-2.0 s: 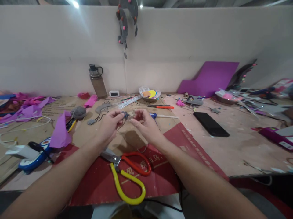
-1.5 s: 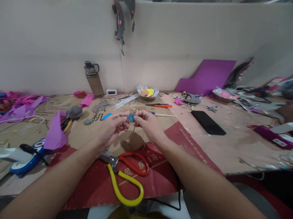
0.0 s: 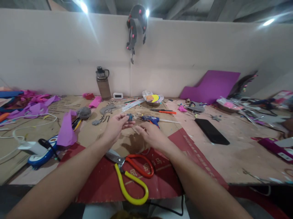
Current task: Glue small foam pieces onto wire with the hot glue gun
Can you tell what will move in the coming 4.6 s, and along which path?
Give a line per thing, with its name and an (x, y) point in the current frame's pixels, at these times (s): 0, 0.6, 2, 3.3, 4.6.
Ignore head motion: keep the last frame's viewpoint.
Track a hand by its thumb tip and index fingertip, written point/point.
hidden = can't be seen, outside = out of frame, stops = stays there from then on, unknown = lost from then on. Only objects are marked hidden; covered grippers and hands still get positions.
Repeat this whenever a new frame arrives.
small blue and grey foam piece on a thin grey strand: (130, 117) (125, 113) (126, 115) (124, 112) (128, 116)
blue hot glue gun: (153, 120) (152, 120) (143, 114) (148, 112) (157, 126)
left hand: (130, 116)/(128, 117) (124, 113)/(123, 114) (126, 113)/(124, 115) (123, 112)/(122, 112) (130, 117)/(128, 116)
right hand: (136, 126)/(137, 132) (152, 125)/(151, 125) (142, 123)/(141, 116) (146, 120)/(145, 118) (132, 116)/(132, 116)

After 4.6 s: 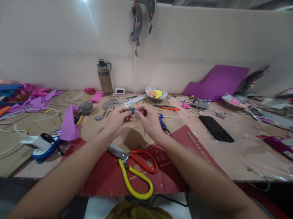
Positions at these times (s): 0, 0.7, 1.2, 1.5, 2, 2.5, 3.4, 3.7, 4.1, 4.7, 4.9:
small blue and grey foam piece on a thin grey strand: (132, 111) (136, 113) (134, 113) (134, 114) (138, 113) (136, 118) (113, 104) (108, 103) (113, 102) (119, 101) (124, 105)
left hand: (134, 112)/(132, 111) (137, 112)/(136, 112) (135, 111)/(133, 113) (135, 111)/(133, 113) (139, 116)/(138, 114) (136, 119)/(135, 120) (113, 103)/(110, 104) (110, 102)/(107, 103) (111, 102)/(110, 103) (115, 103)/(113, 101) (121, 109)/(120, 105)
right hand: (136, 111)/(136, 111) (139, 110)/(140, 113) (138, 112)/(140, 115) (137, 112)/(140, 115) (140, 112)/(141, 114) (138, 117)/(139, 118) (137, 118)/(132, 122) (155, 133)/(150, 138) (162, 159)/(166, 163) (165, 141)/(170, 150) (182, 145)/(193, 156)

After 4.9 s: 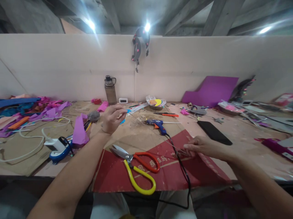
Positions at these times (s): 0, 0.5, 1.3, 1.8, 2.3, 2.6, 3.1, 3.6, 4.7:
small blue and grey foam piece on a thin grey strand: (129, 111) (107, 95) (133, 111) (135, 113) (137, 113) stops
blue hot glue gun: (157, 124) (157, 124) (158, 121) (163, 112) (162, 113) (161, 114) (160, 115) stops
left hand: (126, 114)/(125, 112) (107, 94)/(105, 96) (134, 111)/(132, 112) (136, 112)/(134, 113) (139, 113)/(136, 115) stops

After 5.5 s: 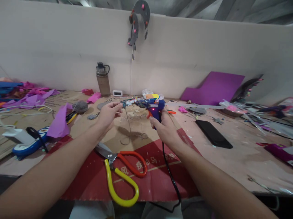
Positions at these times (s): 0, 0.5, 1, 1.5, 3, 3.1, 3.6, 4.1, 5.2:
small blue and grey foam piece on a thin grey strand: (124, 105) (123, 103) (125, 104) (128, 108) (130, 111) (129, 109) (131, 109) (133, 111) (105, 96)
blue hot glue gun: (151, 117) (152, 119) (154, 125) stops
left hand: (124, 104)/(122, 105) (124, 103)/(122, 103) (123, 104)/(123, 104) (128, 107)/(127, 108) (129, 111)/(130, 111) (129, 109)/(129, 110) (131, 108)/(130, 110) (134, 111)/(133, 111) (104, 96)/(105, 96)

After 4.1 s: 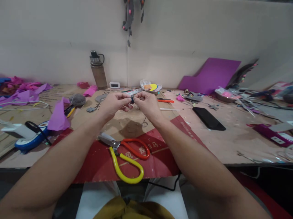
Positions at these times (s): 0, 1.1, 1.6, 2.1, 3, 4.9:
small blue and grey foam piece on a thin grey strand: (132, 100) (103, 87) (109, 88) (111, 89) (120, 91) (117, 91)
blue hot glue gun: (155, 110) (155, 110) (155, 110) (150, 102) (138, 92) (148, 92)
left hand: (134, 100)/(133, 100) (102, 87)/(102, 87) (108, 89)/(108, 89) (109, 88)/(109, 89) (119, 90)/(119, 91) (117, 90)/(115, 91)
right hand: (134, 98)/(135, 100) (116, 125)/(114, 116) (142, 110)/(142, 106) (153, 110)/(153, 109) (138, 103)/(137, 102) (145, 98)/(146, 98)

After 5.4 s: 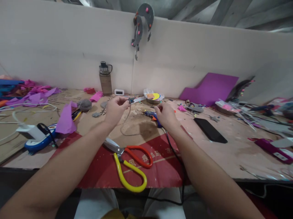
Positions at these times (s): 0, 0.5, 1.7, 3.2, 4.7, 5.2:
small blue and grey foam piece on a thin grey strand: (131, 100) (132, 101) (137, 105) (133, 103) (100, 96) (89, 94)
blue hot glue gun: (154, 116) (161, 118) stops
left hand: (130, 102)/(129, 102) (131, 103)/(130, 103) (137, 106)/(136, 107) (131, 103)/(131, 104) (102, 96)/(101, 98) unknown
right hand: (154, 108)/(156, 111) (135, 105)/(137, 104) (140, 103)/(139, 104) (137, 108)/(138, 111) (158, 113)/(152, 118) (239, 142)/(213, 147)

